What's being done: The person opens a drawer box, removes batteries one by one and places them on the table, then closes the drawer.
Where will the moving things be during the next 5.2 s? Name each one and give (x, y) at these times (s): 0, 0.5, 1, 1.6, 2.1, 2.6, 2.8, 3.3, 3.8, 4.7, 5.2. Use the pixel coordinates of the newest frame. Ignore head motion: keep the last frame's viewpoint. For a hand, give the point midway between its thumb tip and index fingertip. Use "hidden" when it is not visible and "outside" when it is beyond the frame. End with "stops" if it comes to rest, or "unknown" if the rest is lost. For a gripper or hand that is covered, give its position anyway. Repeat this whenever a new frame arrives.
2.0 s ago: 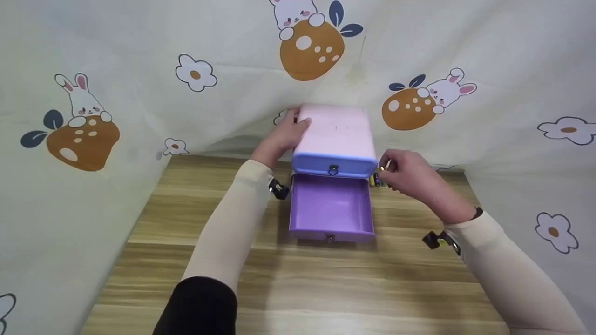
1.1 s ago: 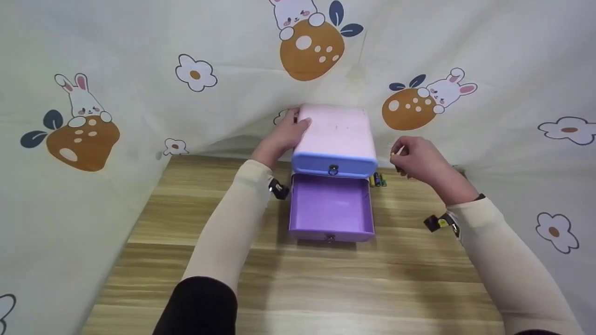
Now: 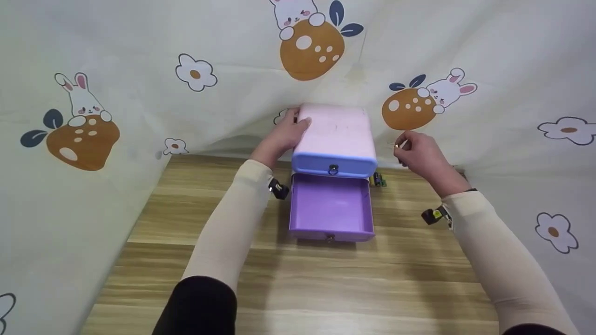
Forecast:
black battery: (402, 146) (402, 147) (400, 155) (397, 163) (394, 168) (390, 178) (387, 178) stops
right hand: (393, 152) (392, 154) (391, 162) (387, 169) (387, 173) (386, 177) (386, 177) (386, 179) (384, 177) (386, 178) (376, 197)

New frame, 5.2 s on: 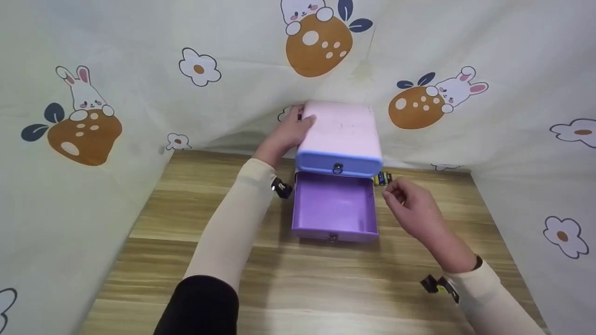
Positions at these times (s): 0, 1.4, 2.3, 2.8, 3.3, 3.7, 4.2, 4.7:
light purple drawer: (335, 209) (335, 208) (335, 208) (335, 201) (335, 193) (335, 190) (334, 187) (334, 184)
right hand: (381, 197) (331, 255) (330, 251) (330, 242) (327, 223) (326, 216) (327, 209) (326, 203)

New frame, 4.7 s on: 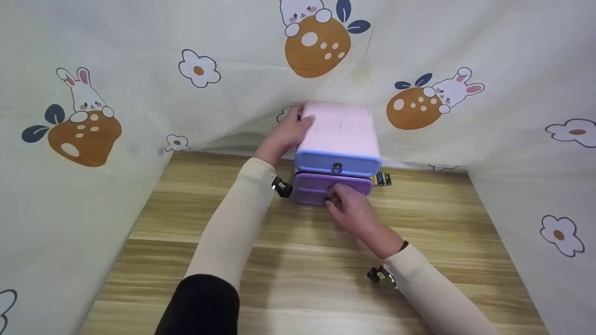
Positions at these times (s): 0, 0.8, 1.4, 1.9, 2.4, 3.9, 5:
purple drawer: (323, 199) (323, 199) (323, 199) (327, 197) (327, 198) (328, 204) (329, 212)
right hand: (325, 203) (324, 200) (329, 217) (322, 214) (327, 211) (326, 226) (327, 241)

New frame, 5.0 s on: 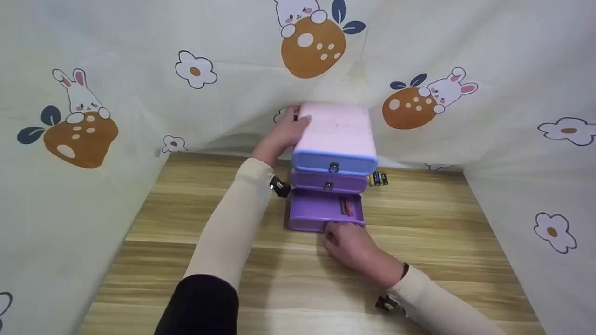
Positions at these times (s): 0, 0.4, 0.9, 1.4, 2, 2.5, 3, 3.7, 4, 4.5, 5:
right hand: (325, 241) (324, 244) (322, 248) (324, 253) (324, 257) (324, 256) (326, 245) (335, 218) stops

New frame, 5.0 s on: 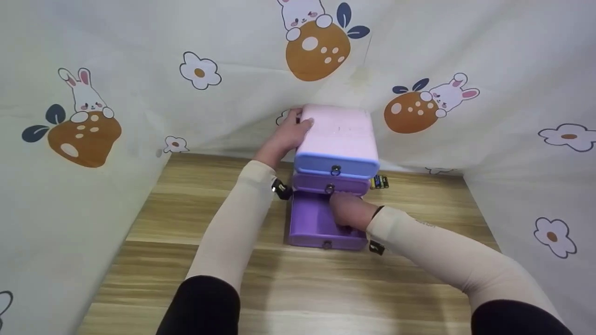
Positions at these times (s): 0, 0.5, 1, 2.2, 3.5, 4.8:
black and gold battery: hidden hidden (336, 207) (397, 176) (397, 168) hidden
right hand: (340, 220) (339, 223) (338, 219) (390, 186) (389, 177) unknown

